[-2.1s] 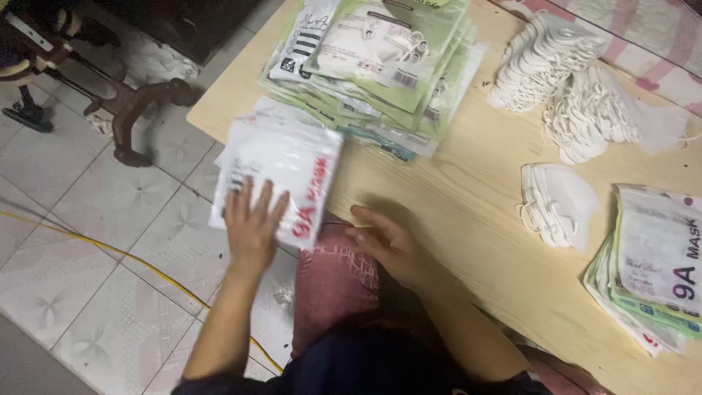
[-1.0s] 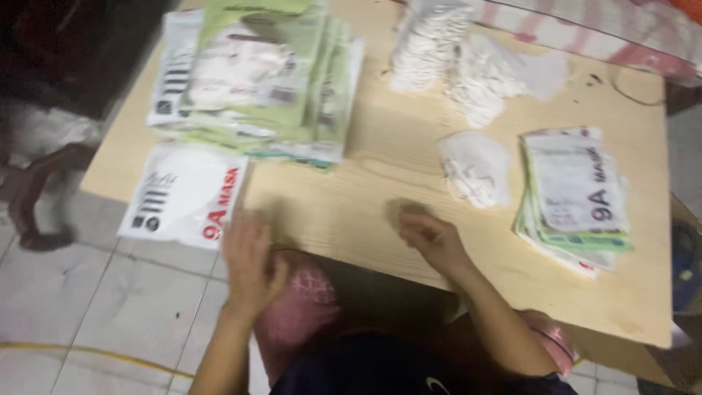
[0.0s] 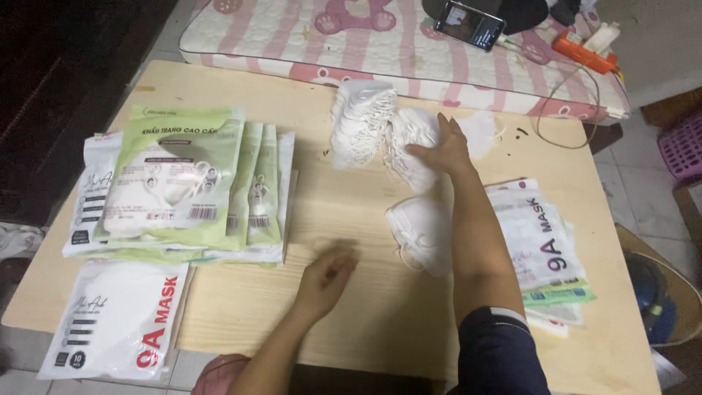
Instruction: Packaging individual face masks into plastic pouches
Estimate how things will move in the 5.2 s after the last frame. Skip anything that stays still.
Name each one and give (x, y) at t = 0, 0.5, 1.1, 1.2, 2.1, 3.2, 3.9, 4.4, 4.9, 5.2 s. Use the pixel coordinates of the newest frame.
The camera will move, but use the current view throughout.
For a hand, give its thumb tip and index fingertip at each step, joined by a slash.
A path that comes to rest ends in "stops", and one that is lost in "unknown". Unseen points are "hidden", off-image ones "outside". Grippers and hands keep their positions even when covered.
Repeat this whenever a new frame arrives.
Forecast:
thick bundle of white masks: (421, 137) (443, 122) (506, 197) (495, 217) (417, 274) (408, 296) stops
aligned stack of white masks: hidden hidden hidden hidden hidden hidden (391, 309) (372, 300) stops
left hand: (351, 262)/(355, 252) (351, 264)/(354, 254) (352, 271)/(356, 258) (354, 270)/(357, 258) (356, 276)/(358, 265) (369, 280)/(371, 268) (361, 290)/(375, 284) (345, 273)/(357, 267) stops
right hand: (406, 147)/(442, 118) (462, 136)/(470, 116) (536, 223)/(548, 182) (529, 243)/(534, 199) (392, 307)/(415, 264) (412, 275)/(441, 229) (409, 285)/(404, 275) (406, 273)/(430, 234) (409, 271)/(424, 240) (416, 263)/(421, 246)

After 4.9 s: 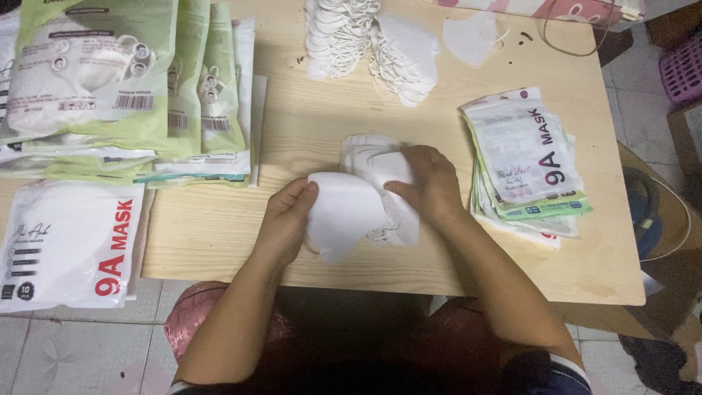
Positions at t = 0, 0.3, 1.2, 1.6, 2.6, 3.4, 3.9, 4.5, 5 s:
aligned stack of white masks: (342, 213) (347, 215) (369, 240) (368, 239) (354, 222) (347, 231) (368, 236) (352, 219) (347, 215)
white folded mask: hidden hidden hidden hidden (386, 180) (389, 237) hidden hidden hidden
left hand: (312, 186)/(324, 181) (316, 186)/(328, 181) (332, 201)/(350, 197) (336, 204)/(351, 198) (319, 193)/(329, 183) (330, 197)/(342, 189) (339, 202)/(352, 194) (320, 191)/(329, 178) (315, 187)/(323, 174)
right hand: (385, 181)/(401, 147) (393, 174)/(398, 155) (373, 202)/(374, 193) (370, 200)/(374, 191) (387, 183)/(394, 156) (388, 189)/(392, 181) (370, 198)/(373, 193) (382, 179)/(390, 149) (396, 171)/(399, 157)

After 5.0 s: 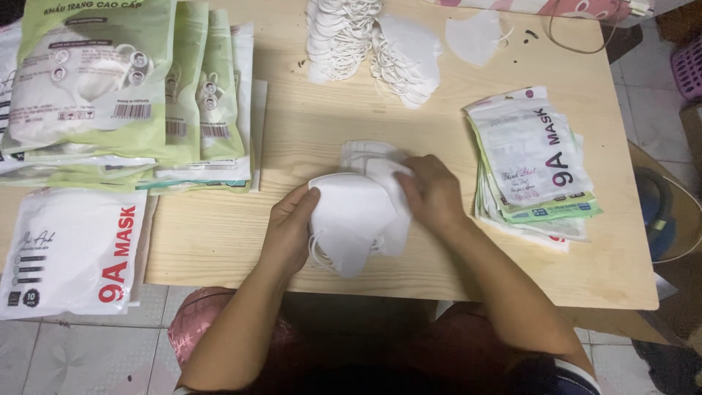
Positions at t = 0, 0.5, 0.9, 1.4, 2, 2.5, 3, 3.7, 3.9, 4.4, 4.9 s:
aligned stack of white masks: (349, 219) (348, 221) (368, 236) (368, 236) (334, 214) (340, 217) (341, 217) (363, 236) (364, 235) (335, 211) (330, 210)
white folded mask: (393, 192) (423, 215) (375, 239) hidden hidden hidden hidden hidden hidden hidden hidden
white folded mask: hidden hidden hidden hidden hidden (387, 181) (434, 177) (368, 238) hidden hidden hidden
left hand: (316, 191)/(325, 178) (320, 193)/(329, 183) (330, 201)/(345, 191) (336, 201)/(351, 193) (298, 186)/(305, 174) (305, 189)/(312, 178) (307, 190)/(316, 180) (327, 198)/(342, 190) (331, 202)/(344, 192) (299, 187)/(309, 174) (293, 182)/(301, 171)
right hand: (398, 174)/(402, 160) (427, 169)/(431, 163) (377, 197)/(377, 194) (373, 200)/(374, 196) (383, 193)/(391, 159) (386, 191)/(400, 150) (472, 142)/(476, 135) (378, 192)/(378, 185) (375, 192)/(376, 185) (380, 190)/(388, 157) (370, 196)/(392, 154)

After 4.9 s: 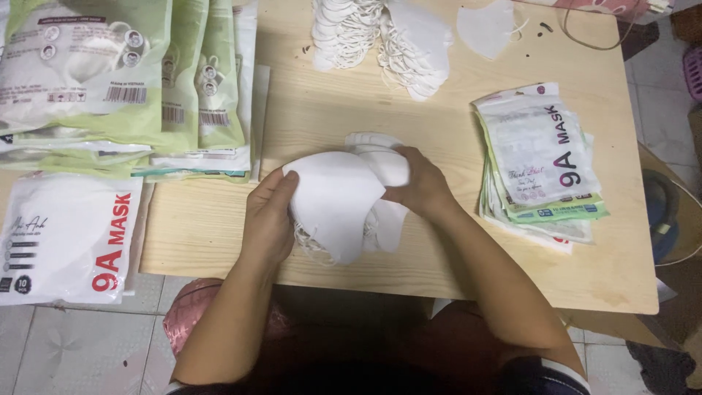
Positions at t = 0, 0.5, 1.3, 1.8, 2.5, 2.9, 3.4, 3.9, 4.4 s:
thick bundle of white masks: (384, 167) (404, 171) (375, 163) stops
aligned stack of white masks: (332, 203) (344, 211) (348, 220) (367, 232) (358, 221) (357, 220) stops
white folded mask: hidden (417, 176) (413, 227) (374, 235) hidden hidden hidden hidden hidden
white folded mask: hidden hidden hidden hidden (413, 182) (413, 182) (413, 182) (413, 185) (445, 204)
left hand: (295, 173)/(303, 161) (312, 182)/(319, 170) (326, 192)/(339, 186) (336, 194)/(350, 185) (333, 190)/(344, 181) (329, 191)/(340, 182) (331, 189)/(341, 179) (330, 188)/(339, 178) (325, 188)/(334, 179)
right hand: (373, 190)/(398, 148) (403, 175)/(429, 131) (408, 184)/(406, 182) (371, 192)/(374, 197) (413, 159)/(426, 129) (417, 174)/(436, 142) (418, 173)/(431, 144) (424, 164)/(431, 150) (452, 157)/(453, 153)

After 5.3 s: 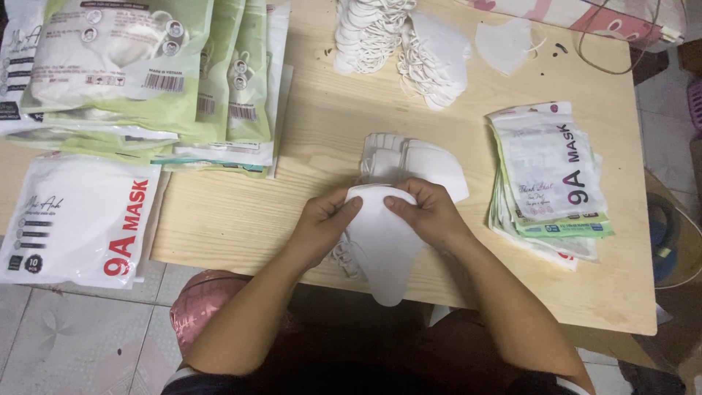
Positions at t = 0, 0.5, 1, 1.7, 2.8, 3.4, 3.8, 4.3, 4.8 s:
aligned stack of white masks: (381, 238) (372, 226) (370, 225) (369, 223) (379, 232) (375, 230) (373, 228) (363, 230) (378, 235)
white folded mask: hidden (425, 189) (426, 194) (453, 227) (384, 233) hidden hidden hidden hidden
white folded mask: hidden hidden hidden hidden hidden (425, 189) (438, 187) (411, 231) (384, 241)
left hand: (359, 199)/(370, 190) (349, 195)/(358, 183) (349, 191)/(357, 181) (343, 190)/(350, 180) (354, 196)/(361, 176) (358, 209)/(370, 198) (355, 205)/(367, 196) (355, 205)/(366, 195) (355, 198)/(364, 198)
right hand: (388, 201)/(390, 202) (425, 184)/(442, 149) (443, 163)/(449, 159) (466, 169)/(467, 166) (404, 180)/(401, 179) (424, 186)/(443, 156) (472, 157)/(472, 156) (432, 182)/(435, 174) (390, 191)/(391, 190)

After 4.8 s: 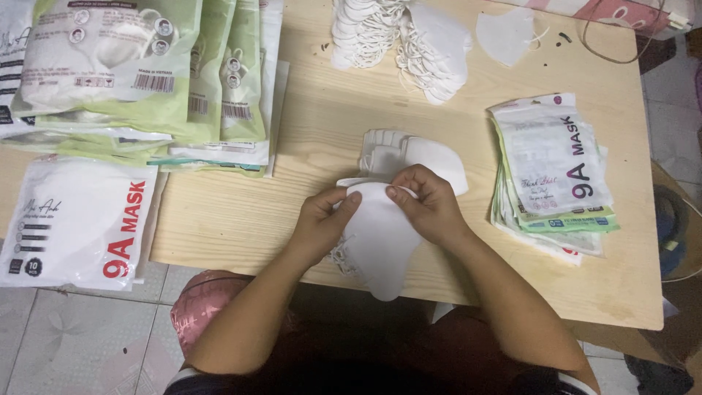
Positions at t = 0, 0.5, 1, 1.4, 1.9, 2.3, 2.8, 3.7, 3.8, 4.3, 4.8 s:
aligned stack of white masks: (377, 233) (374, 228) (377, 228) (389, 222) (395, 222) (395, 216) (381, 216) (377, 223) (372, 223) (385, 228) (361, 208)
white folded mask: hidden (424, 182) (426, 184) (493, 167) (400, 222) hidden hidden hidden hidden hidden hidden
white folded mask: hidden hidden hidden hidden hidden hidden (425, 181) (444, 209) (413, 222) (388, 232) hidden
left hand: (354, 195)/(363, 195) (348, 194)/(358, 194) (349, 193)/(357, 193) (366, 184)/(373, 192) (364, 178)/(380, 184) (374, 184)/(384, 177) (348, 182)/(360, 177) (355, 186)/(369, 181) (355, 185)/(370, 179) (358, 188)/(374, 184) (319, 171)/(333, 164)
right hand: (389, 188)/(391, 186) (426, 175)/(445, 143) (448, 163)/(448, 159) (536, 132)/(550, 137) (412, 179)/(416, 172) (438, 159)/(432, 162) (429, 170)/(444, 147) (480, 154)/(488, 150) (440, 174)/(444, 167) (403, 184)/(407, 182) (389, 208)/(400, 167)

